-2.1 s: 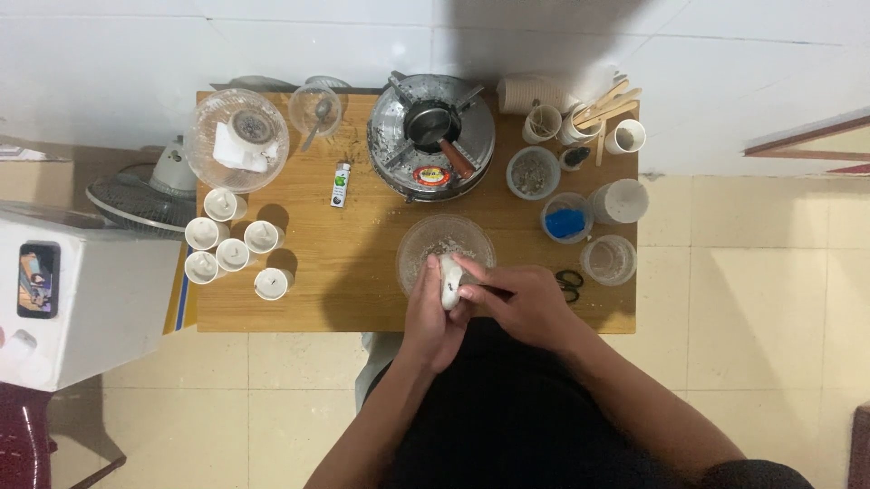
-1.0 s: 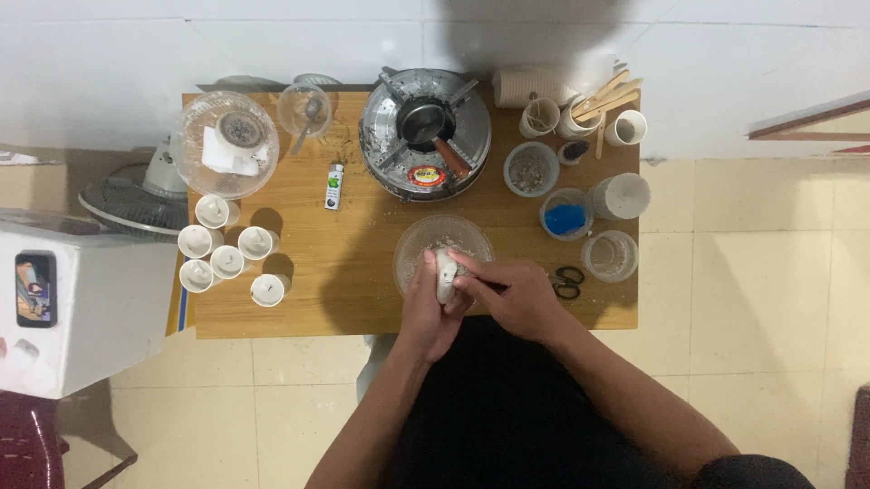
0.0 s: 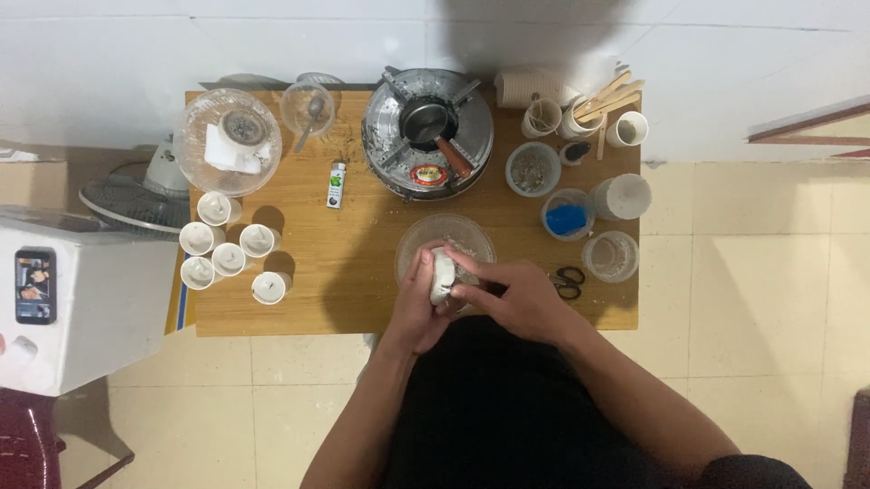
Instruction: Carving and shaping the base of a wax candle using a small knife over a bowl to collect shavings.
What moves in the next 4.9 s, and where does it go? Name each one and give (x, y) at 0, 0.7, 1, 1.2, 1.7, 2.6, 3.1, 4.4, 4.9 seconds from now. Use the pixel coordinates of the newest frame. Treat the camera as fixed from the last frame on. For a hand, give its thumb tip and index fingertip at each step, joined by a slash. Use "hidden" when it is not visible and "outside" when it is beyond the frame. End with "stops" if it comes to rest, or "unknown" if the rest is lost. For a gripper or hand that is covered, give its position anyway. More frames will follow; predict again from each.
left hand: (427, 251)/(445, 245) (432, 253)/(453, 251) (431, 246)/(449, 242) (437, 240)/(455, 241) (443, 232)/(450, 269) (437, 238)/(447, 257) (430, 240)/(450, 255) stops
right hand: (456, 287)/(450, 248) (463, 278)/(453, 251) (457, 290)/(449, 245) (455, 285)/(448, 246) (455, 267)/(447, 237) (454, 285)/(451, 251) (458, 270)/(451, 244) (458, 271)/(449, 242) (456, 277)/(448, 245)

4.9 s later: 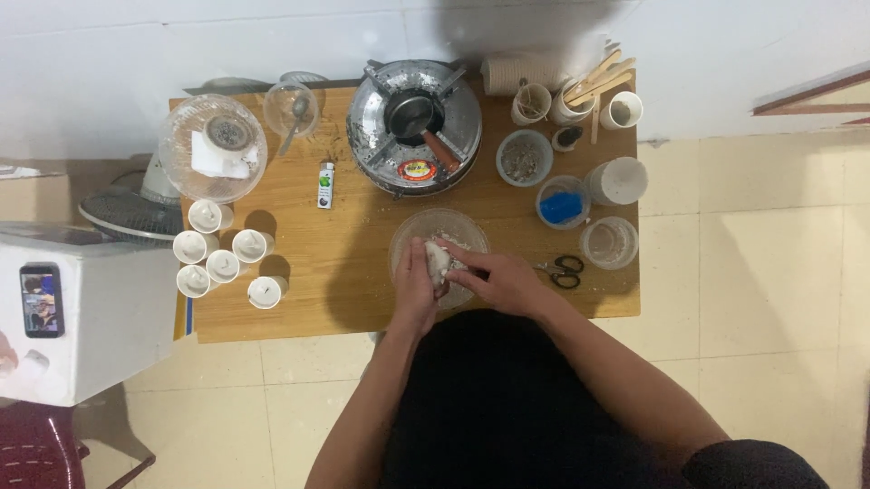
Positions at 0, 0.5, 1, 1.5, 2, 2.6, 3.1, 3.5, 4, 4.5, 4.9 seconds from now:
white wax candle: (436, 262) (436, 263) (436, 265) (435, 266) (433, 271) (432, 270) (433, 272) (434, 274) stops

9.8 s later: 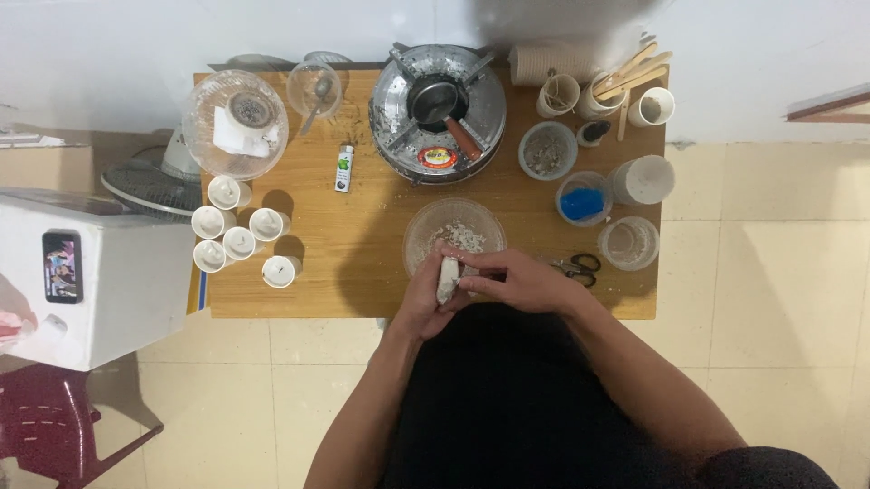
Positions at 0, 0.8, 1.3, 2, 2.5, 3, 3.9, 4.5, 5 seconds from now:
white wax candle: (447, 278) (444, 277) (444, 277) (442, 277) (439, 278) (441, 278) (429, 259) (432, 252) (425, 255)
small knife: (485, 274) (480, 278) (478, 277) (469, 275) (465, 273) (465, 272) (490, 257) (492, 242) (494, 246)
left hand: (444, 235)/(454, 268) (443, 239)/(464, 273) (443, 241)/(459, 278) (441, 243)/(453, 283) (440, 244)/(448, 286) (441, 243)/(450, 290) (436, 252)/(424, 256) (447, 252)/(429, 252) (427, 247)/(420, 242)
right hand: (454, 280)/(440, 248) (455, 285)/(441, 243) (453, 281)/(445, 241) (455, 275)/(442, 245) (452, 272)/(444, 244) (454, 269)/(440, 240) (480, 267)/(485, 271) (479, 257)/(478, 253) (484, 249)/(496, 269)

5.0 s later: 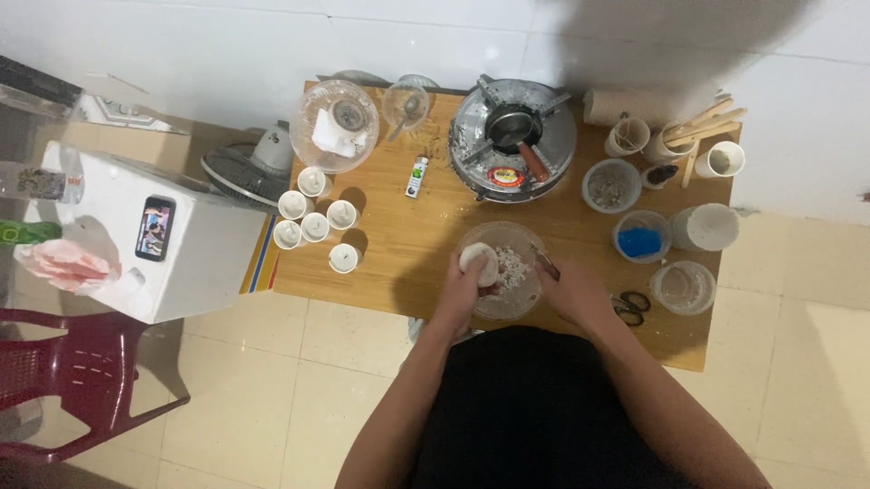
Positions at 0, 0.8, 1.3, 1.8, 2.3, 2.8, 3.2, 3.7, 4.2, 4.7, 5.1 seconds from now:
white wax candle: (478, 264) (505, 261) (517, 266) (542, 272) (538, 282) (528, 258) (521, 259) (498, 258) (499, 258) (500, 257) (509, 261)
small knife: (546, 265) (559, 260) (550, 260) (585, 271) (595, 279) (586, 251) (577, 255) (563, 265) (548, 258) (553, 258) (555, 264)
left hand: (483, 255)/(475, 251) (511, 251)/(498, 237) (525, 263)/(516, 256) (501, 261)/(513, 261) (518, 289)/(524, 257) (524, 270)/(524, 249) (518, 274)/(514, 256) (499, 270)/(490, 257) (505, 264)/(503, 255) (505, 265)/(504, 256) (507, 268)/(517, 253)
right hand: (536, 266)/(545, 288) (558, 266)/(565, 277) (534, 266)/(530, 257) (548, 275)/(562, 270) (551, 273)/(558, 276) (560, 251)/(556, 274) (548, 258)/(543, 267) (568, 261)/(541, 285) (551, 279)/(539, 265) (559, 285)/(559, 251) (553, 274)/(548, 260)

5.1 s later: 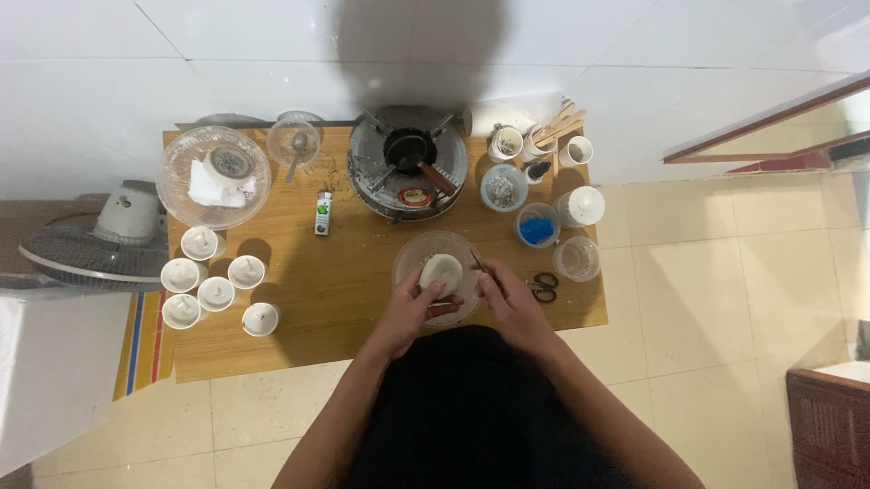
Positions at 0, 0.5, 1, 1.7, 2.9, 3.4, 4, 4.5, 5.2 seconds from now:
white wax candle: (440, 274) (444, 275) (437, 274) (428, 279) (425, 284) (431, 281) stops
small knife: (483, 266) (467, 271) (467, 271) (459, 268) (465, 298) (468, 296) (472, 294) (471, 286) (471, 282)
left hand: (441, 282)/(445, 265) (426, 263)/(446, 247) (417, 260)/(450, 252) (423, 259)/(459, 267) (418, 251)/(439, 273) (414, 248)/(437, 263) stops
right hand: (484, 276)/(475, 265) (471, 268)/(478, 288) (474, 271)/(468, 277) (468, 270)/(460, 273) (440, 296)/(435, 254) (443, 294)/(437, 251) (445, 294)/(433, 250) (443, 287)/(433, 247) (445, 281)/(435, 246)

